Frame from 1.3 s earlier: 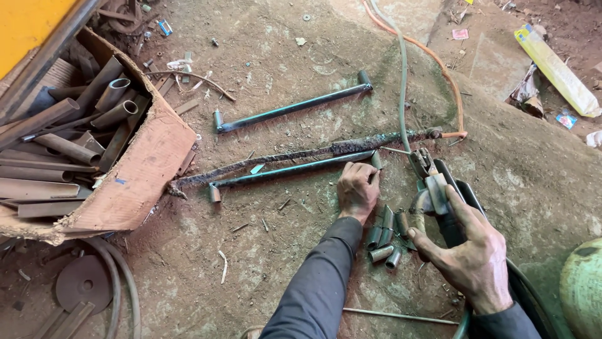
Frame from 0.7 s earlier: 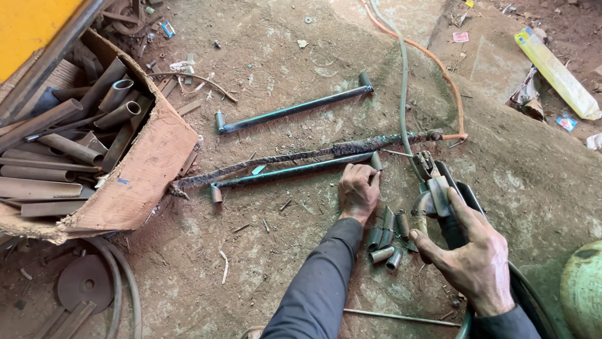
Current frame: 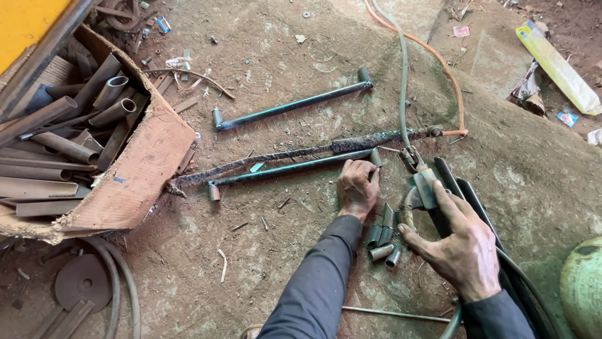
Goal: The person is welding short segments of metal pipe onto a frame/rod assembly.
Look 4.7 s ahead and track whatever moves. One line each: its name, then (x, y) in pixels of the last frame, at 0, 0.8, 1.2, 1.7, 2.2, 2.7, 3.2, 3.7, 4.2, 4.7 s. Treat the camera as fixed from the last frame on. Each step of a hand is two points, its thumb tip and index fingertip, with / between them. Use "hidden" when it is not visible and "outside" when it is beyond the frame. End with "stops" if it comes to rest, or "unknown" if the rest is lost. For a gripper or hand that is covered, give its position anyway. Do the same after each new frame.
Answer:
short metal pipe segment: (374, 234) (374, 234) (374, 234) (374, 234) (374, 234) (351, 243) stops
left hand: (377, 169)/(374, 171) (376, 170)/(371, 170) (376, 168)/(372, 170) (373, 172)/(367, 184) (378, 169)/(372, 168) (346, 160)/(340, 154) (329, 162)/(326, 157) (321, 163)/(321, 159) stops
right hand: (402, 232)/(438, 177) (403, 230)/(440, 179) (399, 234)/(435, 181) (396, 232)/(431, 179) (406, 233)/(442, 177) (404, 232)/(439, 179) (399, 235)/(433, 180) (400, 231)/(433, 177) (396, 232)/(430, 178) (394, 230)/(420, 167)

